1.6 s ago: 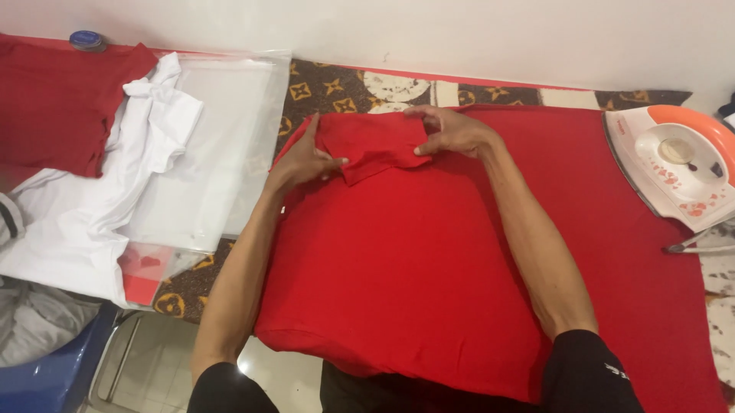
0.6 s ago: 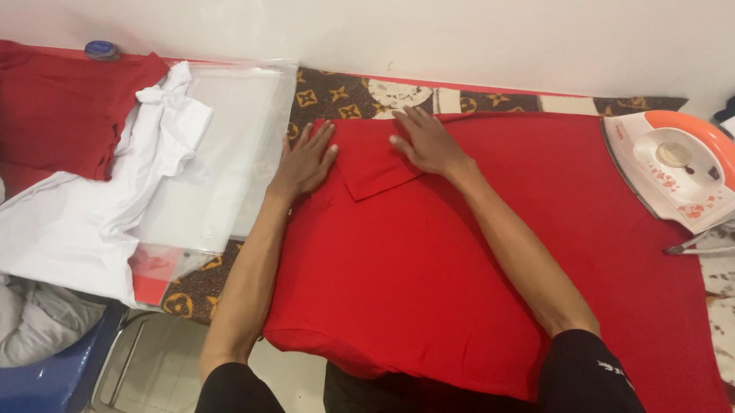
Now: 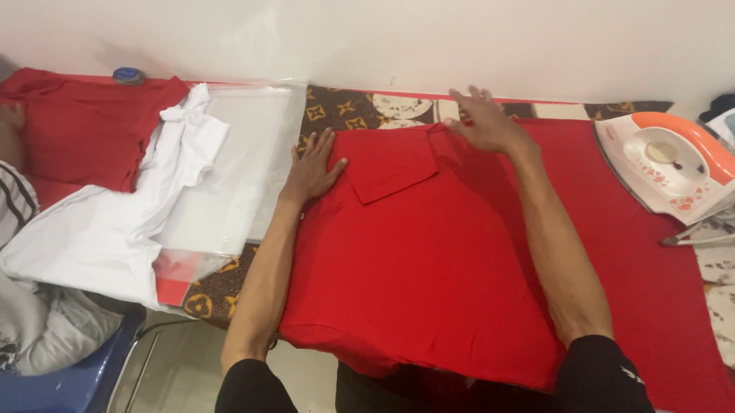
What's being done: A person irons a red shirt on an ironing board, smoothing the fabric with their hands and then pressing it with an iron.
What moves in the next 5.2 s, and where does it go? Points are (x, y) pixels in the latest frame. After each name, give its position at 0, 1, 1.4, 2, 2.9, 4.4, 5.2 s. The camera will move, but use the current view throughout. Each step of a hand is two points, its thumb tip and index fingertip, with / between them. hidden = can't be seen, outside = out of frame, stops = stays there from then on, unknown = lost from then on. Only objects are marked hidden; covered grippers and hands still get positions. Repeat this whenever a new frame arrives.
white and orange iron: (663, 161) (610, 124) (412, 138) (377, 143) (406, 166) (377, 145) (407, 149)
left hand: (348, 159)/(334, 135) (343, 157)/(330, 133) (324, 156)/(329, 135) (318, 164)/(332, 137) (317, 161)/(332, 138) (319, 158)/(316, 128) (322, 155)/(320, 131)
right hand: (446, 124)/(449, 93) (625, 95)/(653, 97) (396, 113)/(409, 105) (359, 125)/(369, 113) (391, 156)/(397, 141) (358, 131)/(364, 118) (392, 141)/(395, 129)

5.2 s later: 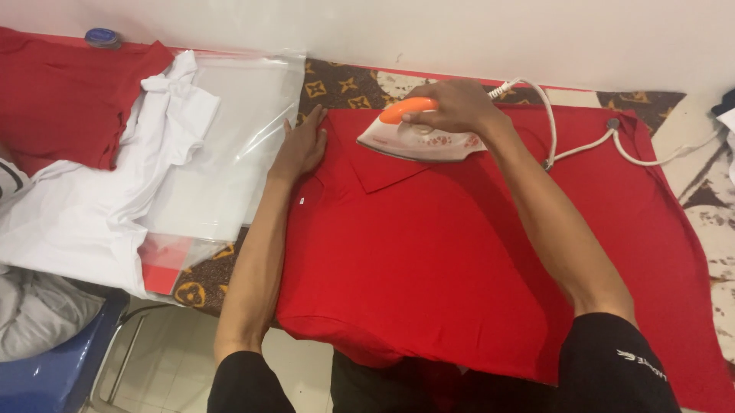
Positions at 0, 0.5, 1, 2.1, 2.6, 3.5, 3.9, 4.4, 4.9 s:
white and orange iron: (419, 130) (435, 133) (435, 131) (384, 122) (399, 158) (403, 150) (435, 141) (456, 158) (614, 144)
left hand: (323, 133)/(321, 107) (322, 134)/(322, 108) (322, 134)/(323, 109) (311, 143)/(314, 102) (309, 139)/(310, 99) (313, 135)/(318, 103) (312, 136)/(309, 97) stops
right hand: (402, 120)/(404, 107) (417, 120)/(421, 107) (415, 116)/(419, 102) (363, 105)/(374, 97) (382, 149)/(382, 138) (386, 138)/(383, 121) (417, 133)/(417, 120) (444, 148)/(446, 134) (613, 108)/(629, 108)

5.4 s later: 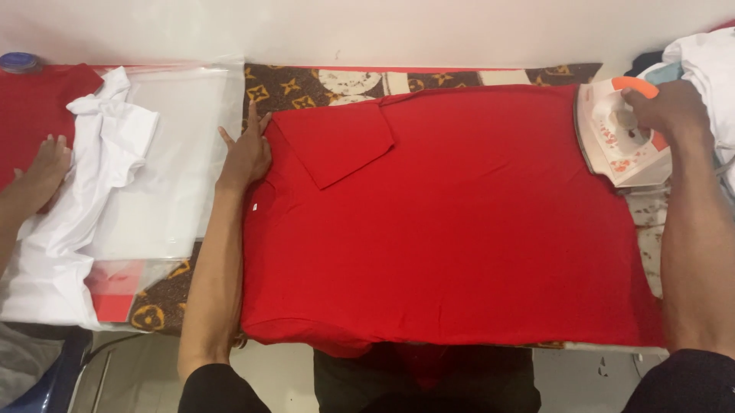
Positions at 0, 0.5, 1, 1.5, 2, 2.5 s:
white and orange iron: (622, 128) (681, 60) (658, 63) (670, 70) stops
left hand: (263, 143)/(255, 104) (262, 143)/(251, 102) (264, 144)/(256, 107) (263, 144)/(259, 113) (264, 192)/(255, 167) (240, 281)/(231, 251)
right hand: (628, 94)/(649, 132) (727, 29)/(727, 42) (665, 70)/(707, 69) (644, 115)/(678, 83) (621, 177)/(661, 141) (545, 214)/(554, 173)

